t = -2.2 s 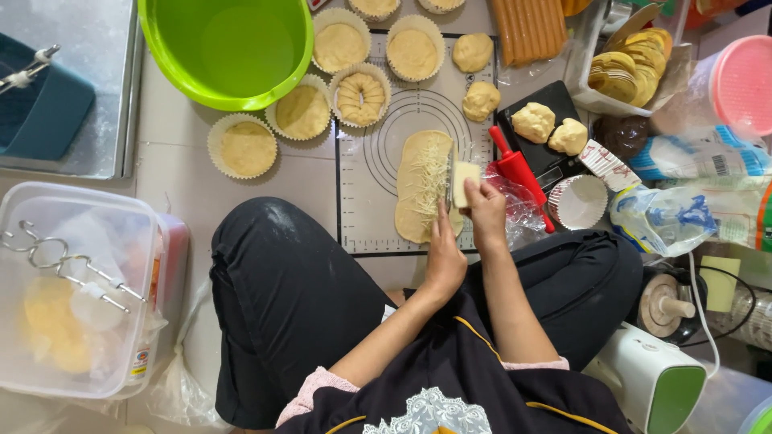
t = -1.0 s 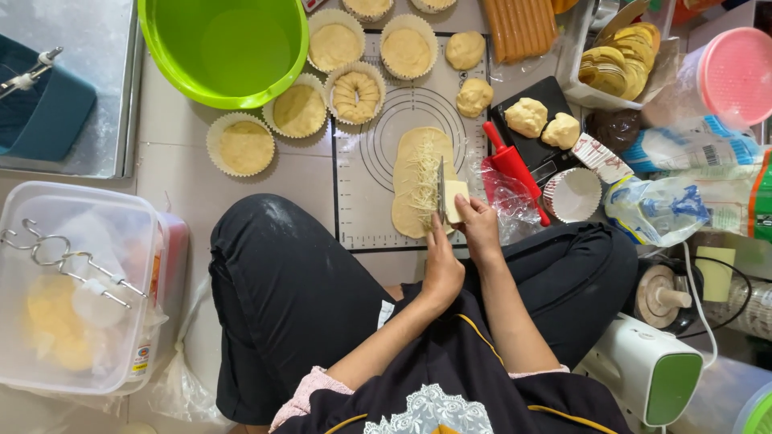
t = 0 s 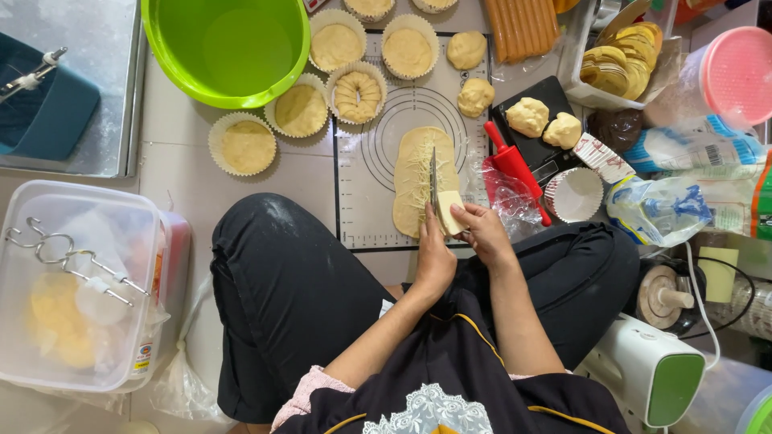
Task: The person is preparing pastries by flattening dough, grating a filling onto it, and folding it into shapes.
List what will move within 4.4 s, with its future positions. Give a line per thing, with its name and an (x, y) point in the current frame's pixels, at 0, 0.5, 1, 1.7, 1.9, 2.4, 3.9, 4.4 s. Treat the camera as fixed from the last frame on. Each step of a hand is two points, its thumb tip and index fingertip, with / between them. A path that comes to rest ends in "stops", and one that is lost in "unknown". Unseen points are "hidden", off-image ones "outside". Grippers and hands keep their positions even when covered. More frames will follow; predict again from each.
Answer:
small metal hand grater: (433, 181) (438, 188) (442, 195) (440, 198) (437, 197) (435, 168) (435, 165) (443, 180)
pale cheese block: (451, 211) (454, 199) (456, 182) (456, 200) (456, 200) (456, 191) (454, 145) (458, 190)
left hand: (439, 244)/(426, 201) (445, 260)/(434, 212) (449, 267)/(438, 217) (447, 261)/(432, 216) (446, 258)/(431, 218) (433, 228)/(427, 186) (435, 232)/(426, 184) (446, 249)/(434, 200)
right hand: (452, 205)/(450, 207) (455, 192)/(451, 196) (461, 174)/(458, 181) (461, 191)/(456, 196) (461, 192)/(456, 198) (464, 185)/(457, 188) (457, 141)/(459, 148) (462, 186)/(461, 189)

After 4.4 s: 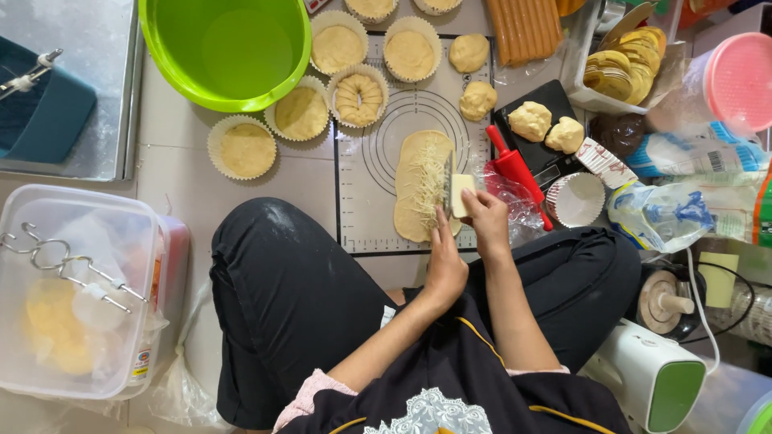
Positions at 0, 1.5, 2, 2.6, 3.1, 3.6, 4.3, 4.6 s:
small metal hand grater: (448, 184) (442, 205) (440, 202) (432, 183) (436, 191) (431, 183) (431, 197) (424, 194)
pale cheese block: (462, 194) (454, 187) (455, 199) (460, 203) (455, 193) (451, 197) (454, 171) (447, 195)
left hand: (450, 254)/(438, 205) (451, 279)/(438, 230) (447, 272)/(434, 224) (425, 226)/(430, 213) (430, 235)/(444, 244) (424, 229)/(439, 231) (421, 236)/(434, 244) (419, 233)/(430, 239)
right hand: (466, 190)/(465, 193) (458, 182)/(458, 188) (457, 194)/(457, 197) (460, 206)/(464, 202) (439, 200)/(445, 192) (450, 198)/(458, 191) (451, 178)/(464, 166) (445, 199)/(458, 188)

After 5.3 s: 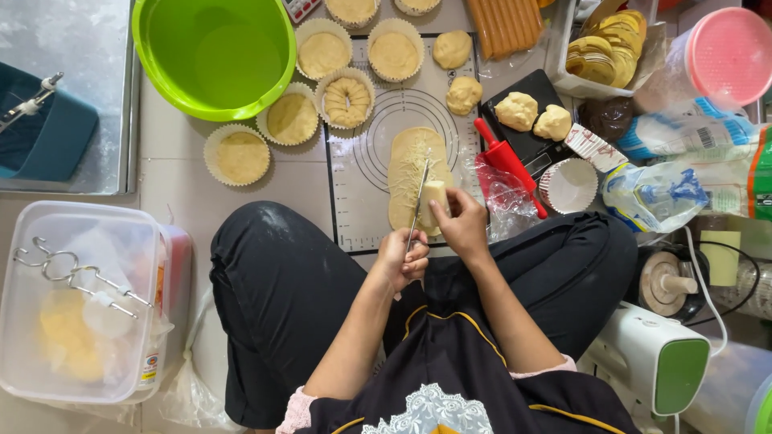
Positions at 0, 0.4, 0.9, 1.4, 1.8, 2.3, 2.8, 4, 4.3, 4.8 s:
small metal hand grater: (420, 198) (392, 177) (352, 175) stops
pale cheese block: (435, 201) (448, 177) (447, 183) (443, 183) (443, 184) (476, 183) (490, 197) (497, 205) stops
left hand: (414, 231)/(422, 239) (386, 220)/(385, 217) (348, 216)/(334, 197) (439, 201)/(431, 179) (440, 206)/(440, 176) (424, 208)/(415, 207) (404, 208)/(401, 193) (395, 219)/(384, 210) (392, 204)/(385, 184) (384, 193)/(386, 192)
right hand: (430, 205)/(440, 195) (444, 182)/(456, 172) (453, 178)/(452, 177) (447, 181)/(449, 174) (441, 183)/(448, 174) (476, 183)/(487, 174) (489, 198)/(498, 191) (463, 174)/(459, 166) (460, 182)/(460, 171) (465, 182)/(466, 177)

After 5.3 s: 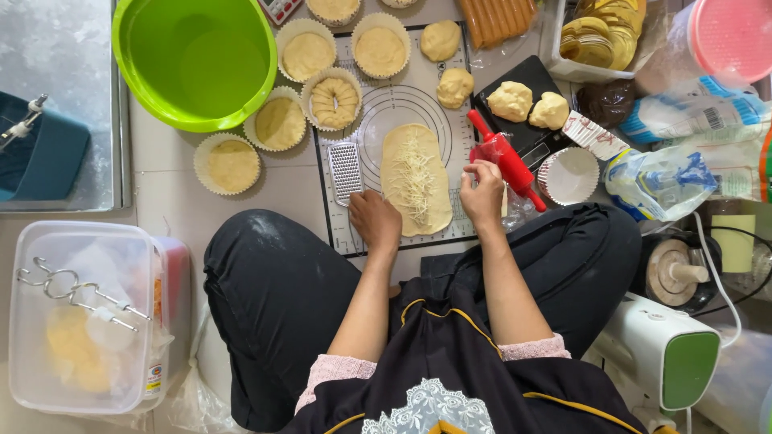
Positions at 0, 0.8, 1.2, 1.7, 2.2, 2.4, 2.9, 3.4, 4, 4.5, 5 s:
left hand: (385, 202)/(380, 201) (382, 193)/(380, 191) (391, 205)/(393, 189) (391, 223)/(381, 217) (393, 224)/(385, 220) (399, 220)/(395, 217) (417, 225)/(413, 214) (432, 232)/(438, 212) (438, 233)/(444, 211) (433, 235)/(441, 214) (441, 236)/(444, 221)
right hand: (465, 177)/(465, 171) (456, 183)/(457, 176) (456, 181)/(456, 175) (386, 172)/(374, 163) (393, 153)/(391, 158) (397, 157)/(397, 159) (414, 148)/(413, 142) (427, 141)/(427, 136) (427, 136)/(429, 134) (425, 138)/(428, 134) (418, 138)/(421, 137)

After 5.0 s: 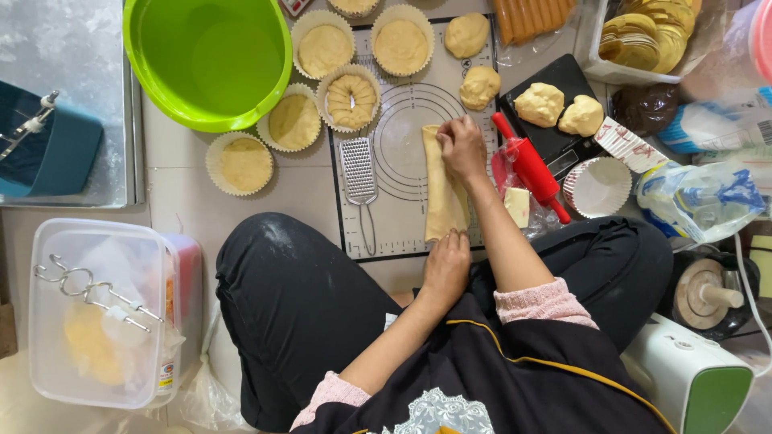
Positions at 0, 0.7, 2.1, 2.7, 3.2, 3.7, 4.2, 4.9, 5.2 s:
left hand: (458, 246)/(462, 231) (454, 250)/(460, 233) (426, 239)/(425, 208) (432, 234)/(431, 203) (433, 235)/(431, 204) (432, 235)/(431, 206) (433, 236)/(434, 206) (430, 231)/(419, 219) (431, 236)/(413, 219)
right hand: (439, 137)/(442, 136) (428, 137)/(432, 134) (453, 191)/(450, 183) (446, 190)/(448, 185) (452, 187)/(455, 186) (453, 187)/(449, 184) (446, 174)/(445, 165) (465, 191)/(468, 180) (447, 232)/(469, 210)

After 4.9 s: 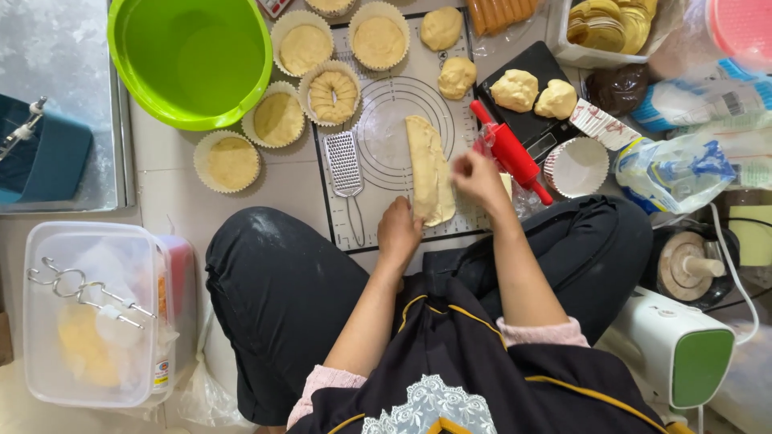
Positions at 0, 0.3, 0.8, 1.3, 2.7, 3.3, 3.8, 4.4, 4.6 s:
pale cheese block: (503, 188) (503, 188) (501, 187) (473, 186) (442, 193) (462, 180) (432, 196) stops
clear plastic wrapper: (511, 194) (511, 194) (499, 177) (465, 167) (399, 169) (397, 173) (399, 167) stops
left hand: (420, 220)/(408, 209) (421, 225)/(403, 210) (422, 227)/(402, 213) (435, 210)/(416, 206) (381, 183)/(390, 192) (376, 182)/(381, 186) (402, 186)/(399, 195) (393, 186)/(406, 168) (384, 183)/(404, 165)
right hand: (452, 181)/(455, 170) (438, 222)/(458, 200) (483, 195)/(515, 182) (464, 199)/(487, 171) (442, 192)/(441, 178) (467, 178)/(468, 159) (429, 206)/(436, 175) (418, 206)/(437, 173) (419, 206)/(435, 172)

